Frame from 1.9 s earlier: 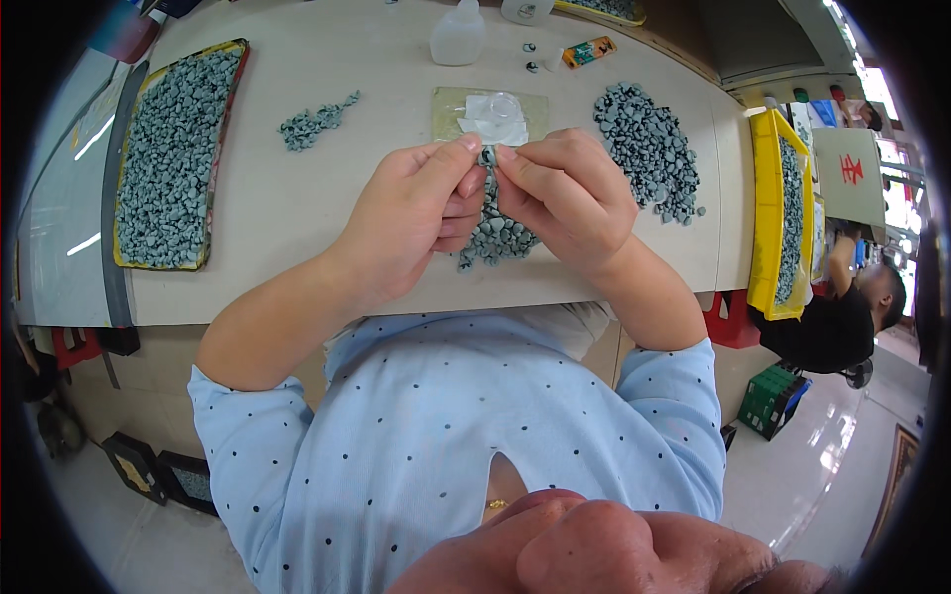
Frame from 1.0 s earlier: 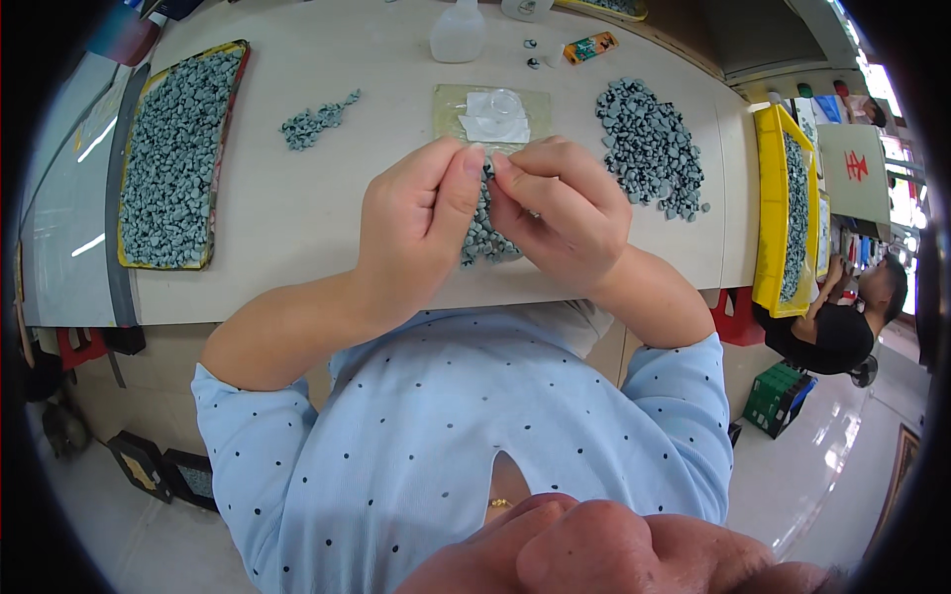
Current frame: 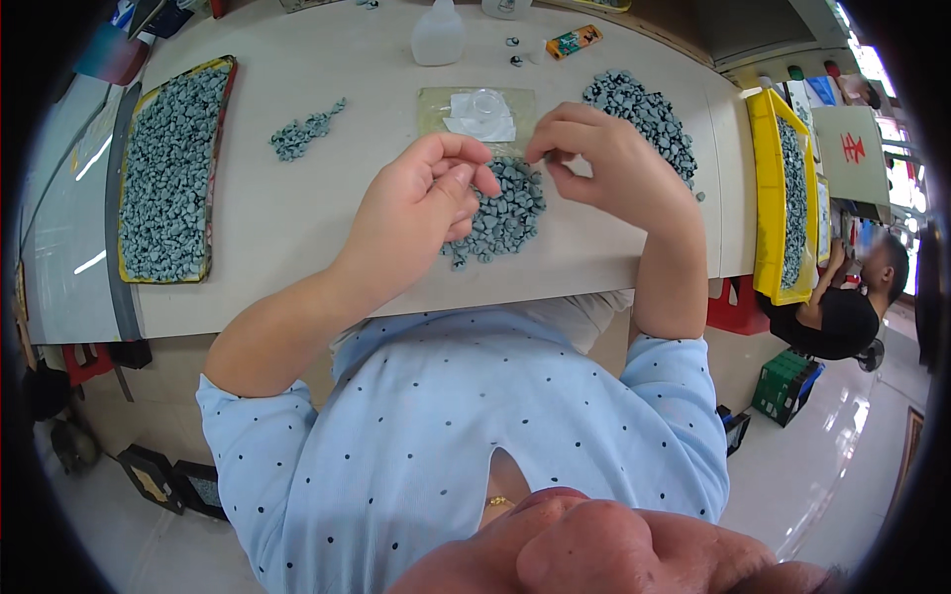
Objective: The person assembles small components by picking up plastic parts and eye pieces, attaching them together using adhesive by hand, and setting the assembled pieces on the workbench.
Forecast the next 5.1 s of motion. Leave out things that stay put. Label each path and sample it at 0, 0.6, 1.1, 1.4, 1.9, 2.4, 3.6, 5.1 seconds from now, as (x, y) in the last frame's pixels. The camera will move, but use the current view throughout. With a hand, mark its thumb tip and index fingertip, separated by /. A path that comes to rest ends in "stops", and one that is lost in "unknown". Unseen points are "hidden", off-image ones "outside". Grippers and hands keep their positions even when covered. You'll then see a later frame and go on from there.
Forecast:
grey and black eye piece: hidden hidden hidden hidden hidden hidden (484, 95) (499, 116)
left hand: (468, 167)/(489, 161) (482, 163)/(503, 181) (497, 192)/(493, 207) (505, 220)/(486, 219) (478, 192)/(479, 187) (475, 178)/(495, 181) (440, 147)/(451, 137) (462, 152)/(480, 133)
right hand: (564, 172)/(545, 158) (514, 173)/(488, 143) (541, 175)/(525, 141) (599, 186)/(586, 155) (580, 177)/(562, 159) (514, 178)/(497, 150) (520, 118)/(493, 90) (513, 128)/(507, 110)

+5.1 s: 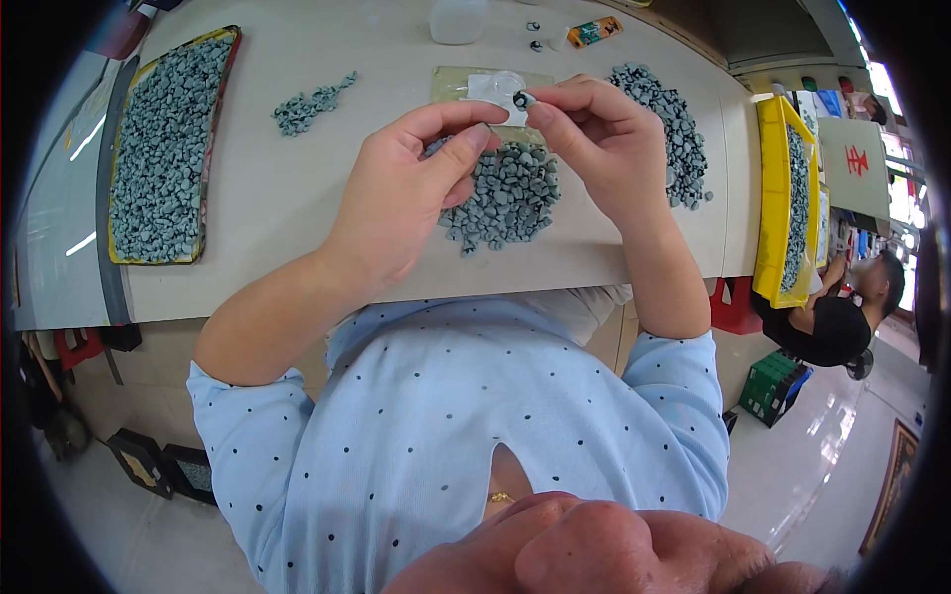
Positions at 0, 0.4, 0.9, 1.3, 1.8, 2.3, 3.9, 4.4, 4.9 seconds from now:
small grey plastic cap: hidden hidden hidden (482, 129) (487, 132) (495, 146) stops
left hand: (483, 134)/(500, 115) (481, 128)/(490, 128) (467, 117)/(482, 151) (466, 119)/(482, 146) (471, 127)/(487, 149) (480, 136)/(494, 164) stops

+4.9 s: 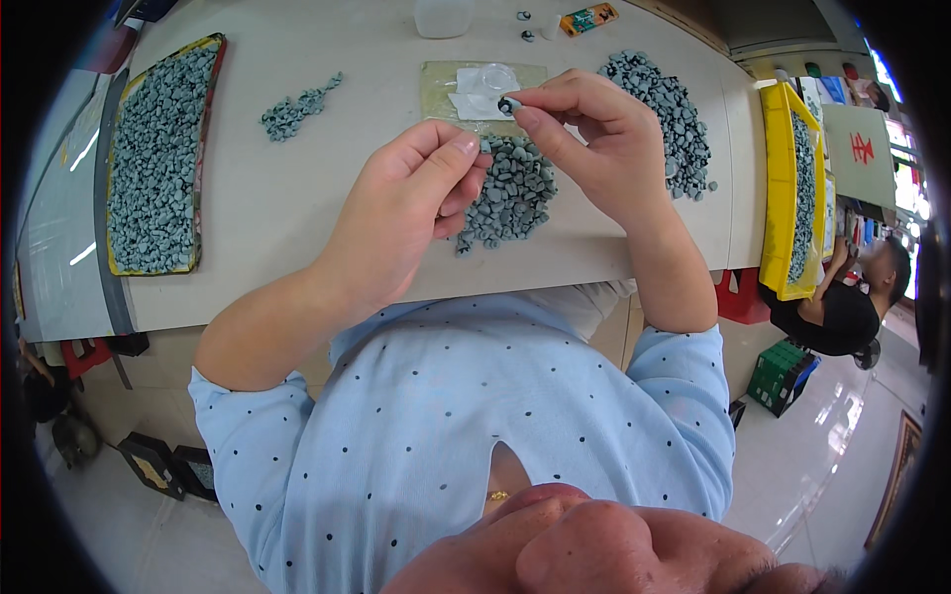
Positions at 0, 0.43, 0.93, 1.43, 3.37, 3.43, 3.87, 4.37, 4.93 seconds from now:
grey and black eye piece: (509, 106) (509, 107) (496, 124) (495, 126) (500, 125) (499, 125) (501, 125) (500, 126) (495, 134)
left hand: (468, 136)/(483, 164) (468, 132)/(485, 163) (466, 131)/(482, 158) (452, 122)/(468, 167) (456, 130)/(456, 175) (457, 132)/(457, 178) stops

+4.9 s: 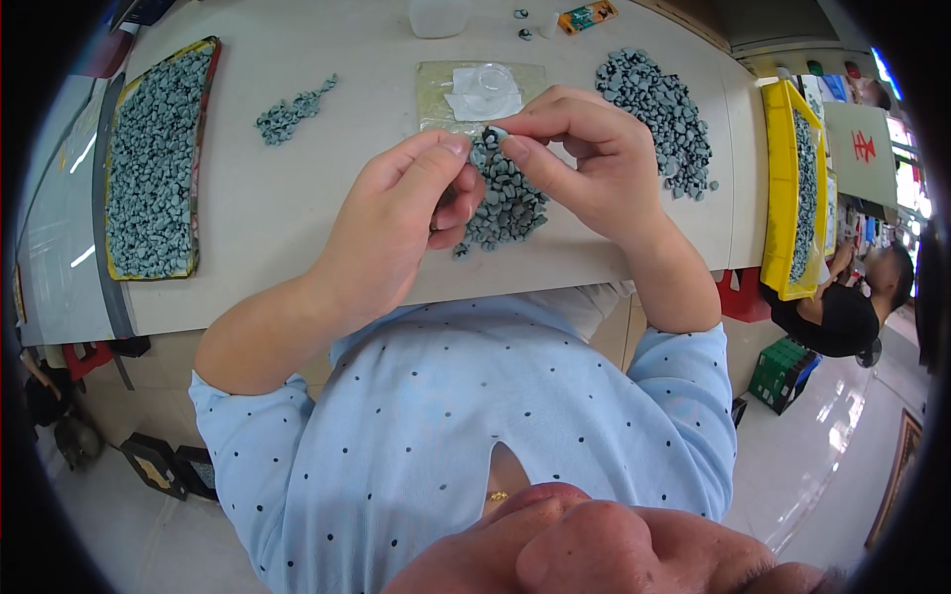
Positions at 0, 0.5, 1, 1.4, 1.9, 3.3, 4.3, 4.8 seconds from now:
small grey plastic cap: (475, 156) (474, 153) (478, 151) (480, 152) (480, 152) (487, 166) (494, 178) (494, 179)
left hand: (456, 139)/(458, 181) (454, 136)/(456, 177) (457, 134)/(474, 177) (458, 133)/(476, 177) (458, 128)/(466, 177) (470, 145)/(482, 185) (477, 156)/(480, 193) (477, 158)/(480, 194)
right hand: (514, 150)/(501, 129) (515, 151)/(501, 129) (512, 148)/(500, 130) (511, 135)/(498, 134) (511, 132)/(496, 137) (517, 126)/(500, 126) unknown

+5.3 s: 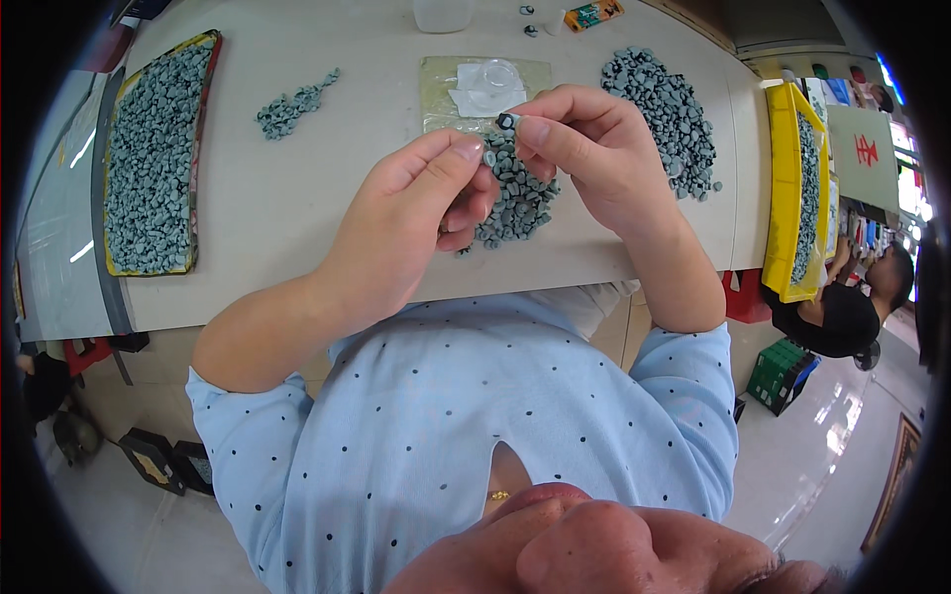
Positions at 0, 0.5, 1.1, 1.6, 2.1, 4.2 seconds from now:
grey and black eye piece: (507, 120) (503, 129) (505, 106) (509, 79) (506, 80) (482, 146)
right hand: (526, 125)/(508, 125) (522, 128)/(508, 134) (517, 124)/(512, 109) (545, 113)/(521, 81) (537, 115)/(513, 82) (497, 163)/(495, 148)

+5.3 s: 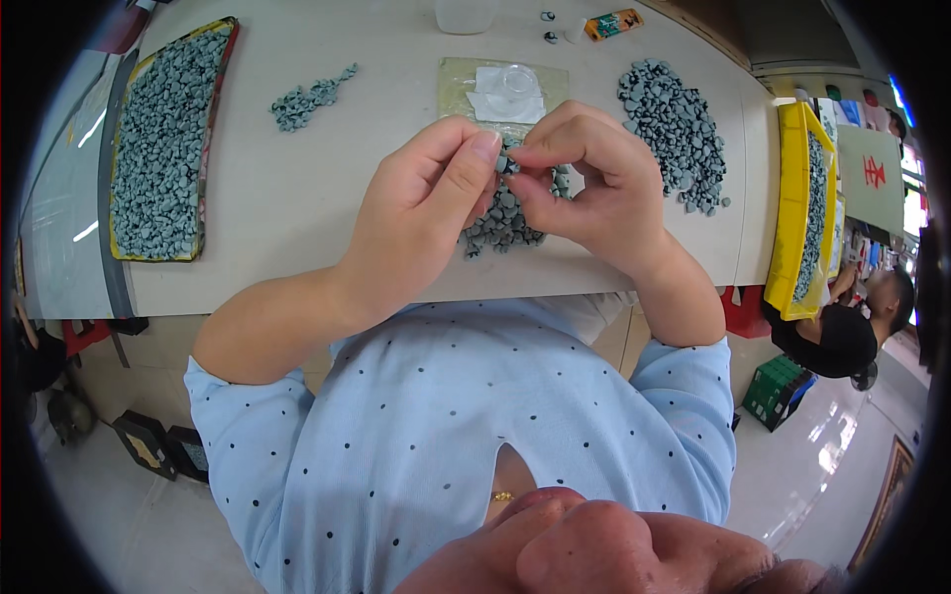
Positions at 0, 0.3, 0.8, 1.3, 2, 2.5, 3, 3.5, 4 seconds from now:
grey and black eye piece: hidden hidden hidden hidden (528, 145) (518, 141) (517, 152) (519, 138) (531, 82)
left hand: (489, 139)/(498, 178) (495, 149)/(496, 188) (487, 171)/(507, 155) (503, 154)/(523, 181) (505, 154)/(529, 167) (498, 143)/(520, 168) (499, 141)/(518, 164) (503, 143)/(512, 158) (484, 137)/(504, 129)
right hand: (519, 187)/(521, 162) (602, 98)/(605, 91) (633, 127)/(631, 107) (647, 126)/(639, 106) (552, 152)/(544, 127) (529, 157)/(530, 127) (526, 165)/(529, 136) (532, 162)/(532, 149) (557, 107)/(549, 87)

